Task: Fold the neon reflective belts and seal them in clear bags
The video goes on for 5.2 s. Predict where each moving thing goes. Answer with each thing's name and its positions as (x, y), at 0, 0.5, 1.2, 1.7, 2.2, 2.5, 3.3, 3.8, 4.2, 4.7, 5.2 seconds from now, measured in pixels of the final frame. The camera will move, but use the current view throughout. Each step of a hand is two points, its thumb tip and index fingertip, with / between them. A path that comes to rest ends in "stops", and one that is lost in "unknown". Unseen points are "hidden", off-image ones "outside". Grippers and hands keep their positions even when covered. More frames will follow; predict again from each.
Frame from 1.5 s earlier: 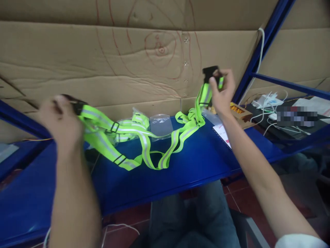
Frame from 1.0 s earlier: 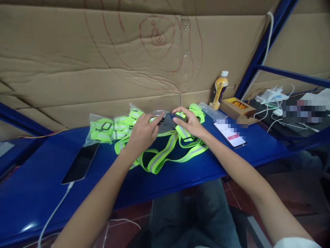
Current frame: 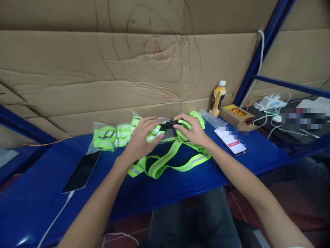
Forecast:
neon reflective belt with black buckle: (165, 150) (161, 146) (163, 146) (157, 148) (163, 151) (167, 151) (171, 145) (168, 139) (168, 141) (161, 134) (170, 144)
left hand: (164, 134)/(164, 124) (160, 128)/(156, 107) (147, 119)/(149, 116) (156, 126)/(156, 124) (159, 122)/(157, 135) (165, 133)/(161, 125) (166, 130)/(163, 124) (166, 134)/(162, 122) (170, 136)/(170, 125) (166, 136)/(161, 121) (171, 146)/(178, 136)
right hand: (173, 126)/(172, 123) (173, 132)/(167, 134) (177, 127)/(171, 130) (170, 132)/(165, 119) (177, 126)/(169, 123) (170, 136)/(163, 124) (180, 126)/(170, 126) (171, 133)/(169, 117) (177, 133)/(168, 129) (171, 137)/(160, 130) (173, 148)/(174, 140)

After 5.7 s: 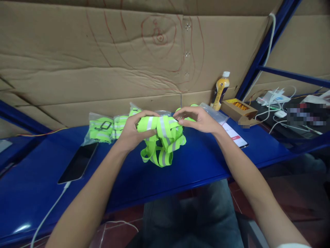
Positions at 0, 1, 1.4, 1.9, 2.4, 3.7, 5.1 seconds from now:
neon reflective belt with black buckle: (162, 136) (148, 117) (144, 117) (167, 132) (167, 131) (165, 125) (167, 127)
left hand: (159, 132)/(158, 118) (132, 110)/(126, 108) (133, 111)/(127, 106) (166, 132)/(170, 123) (165, 130)/(165, 121) (169, 135)/(165, 126) (169, 134)/(170, 115)
right hand: (178, 124)/(175, 120) (178, 112)/(181, 119) (181, 116)/(177, 116) (171, 133)/(175, 130) (178, 120)/(167, 118) (176, 128)/(166, 124) (176, 132)/(170, 126)

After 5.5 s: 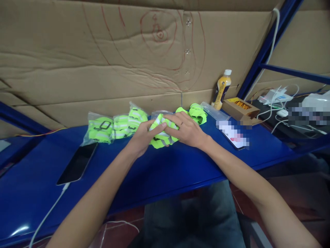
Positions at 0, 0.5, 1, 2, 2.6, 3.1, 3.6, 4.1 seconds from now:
neon reflective belt with black buckle: (163, 132) (161, 127) (172, 135) (161, 132) (166, 132) (169, 136) (170, 131) (165, 129)
left hand: (170, 125)/(168, 126) (168, 137)/(162, 125) (168, 141)/(173, 130) (165, 118)/(166, 127) (164, 124)/(164, 134) (170, 141)/(176, 134) (172, 130)/(171, 121) (163, 123)/(164, 119)
right hand: (171, 128)/(161, 127) (165, 142)/(159, 114) (172, 144)/(172, 136) (160, 134)/(163, 120) (173, 117)/(168, 123) (167, 119)/(170, 128) (178, 117)/(175, 126) (163, 123)/(170, 118)

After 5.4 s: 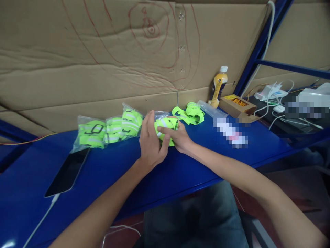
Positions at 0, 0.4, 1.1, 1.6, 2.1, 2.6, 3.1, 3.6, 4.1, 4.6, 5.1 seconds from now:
neon reflective belt with black buckle: (167, 129) (182, 114) (189, 108) (175, 118) (173, 122) (169, 122) (167, 125) (165, 127) (166, 131) (166, 128) (166, 131)
clear zip bag: (161, 115) (161, 115) (169, 118) (162, 134) (154, 136) (142, 137) (147, 137) (150, 136) (161, 134) (158, 134) (160, 137)
left hand: (170, 135)/(155, 111) (165, 124)/(157, 111) (165, 128)/(160, 98) (175, 137)/(161, 110) (174, 138)/(162, 114) (176, 135)/(159, 110) (171, 137)/(154, 108) (169, 139)/(155, 125) (176, 143)/(162, 122) (169, 137)/(161, 120) (172, 143)/(165, 123)
right hand: (157, 128)/(167, 121) (179, 105)/(186, 105) (189, 98)/(195, 99) (171, 116)/(180, 106) (167, 120)/(175, 110) (164, 115)/(171, 114) (162, 131)/(164, 115) (164, 133)/(169, 123) (163, 134)/(163, 127) (167, 137)/(162, 126) (170, 131)/(166, 125)

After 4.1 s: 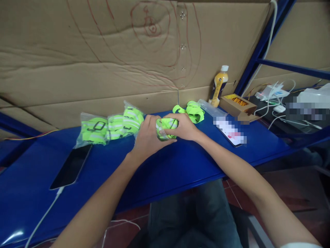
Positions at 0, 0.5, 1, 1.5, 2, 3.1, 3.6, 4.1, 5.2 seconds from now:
neon reflective belt with black buckle: (166, 128) (166, 125) (166, 128) (153, 126) (161, 135) (147, 140) (154, 139) (152, 142) (156, 141)
clear zip bag: (160, 131) (161, 129) (163, 132) (147, 139) (162, 136) (148, 137) (154, 135) (152, 138) (157, 137)
left hand: (176, 140)/(162, 120) (169, 135)/(161, 118) (172, 140)/(165, 121) (168, 132)/(153, 111) (177, 150)/(167, 112) (147, 113)/(155, 110) (160, 119)/(158, 119) (153, 117)/(158, 118) (145, 111)/(156, 123)
right hand: (163, 132)/(163, 124) (167, 135)/(162, 123) (170, 128)/(166, 123) (165, 137)/(156, 116) (164, 136)/(167, 139) (159, 136)/(155, 129) (163, 124)/(166, 123) (163, 123)/(169, 119) (160, 130)/(161, 123)

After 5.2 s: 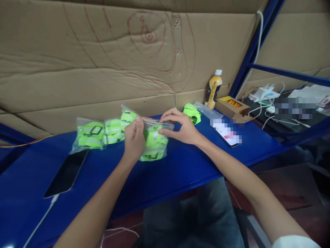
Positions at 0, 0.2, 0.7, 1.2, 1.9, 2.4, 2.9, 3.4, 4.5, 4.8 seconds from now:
clear zip bag: (155, 140) (155, 140) (154, 140) (152, 142) (152, 143) (156, 135) (155, 137) (160, 140) (151, 136) (149, 136)
left hand: (142, 115)/(153, 126) (145, 114)/(155, 127) (141, 115)/(154, 125) (146, 119)/(156, 129) (147, 118)/(156, 126) (154, 121)/(157, 120) (148, 118)/(151, 124) (156, 121)/(156, 127) (139, 115)/(142, 125) (135, 113)/(138, 123)
right hand: (158, 133)/(159, 127) (155, 138)/(155, 133) (155, 140)/(154, 134) (151, 146)/(153, 143) (152, 142)/(149, 139) (157, 131)/(161, 135) (159, 127)/(161, 130) (156, 127)/(163, 129) (159, 125)/(166, 128) (159, 125)/(166, 128)

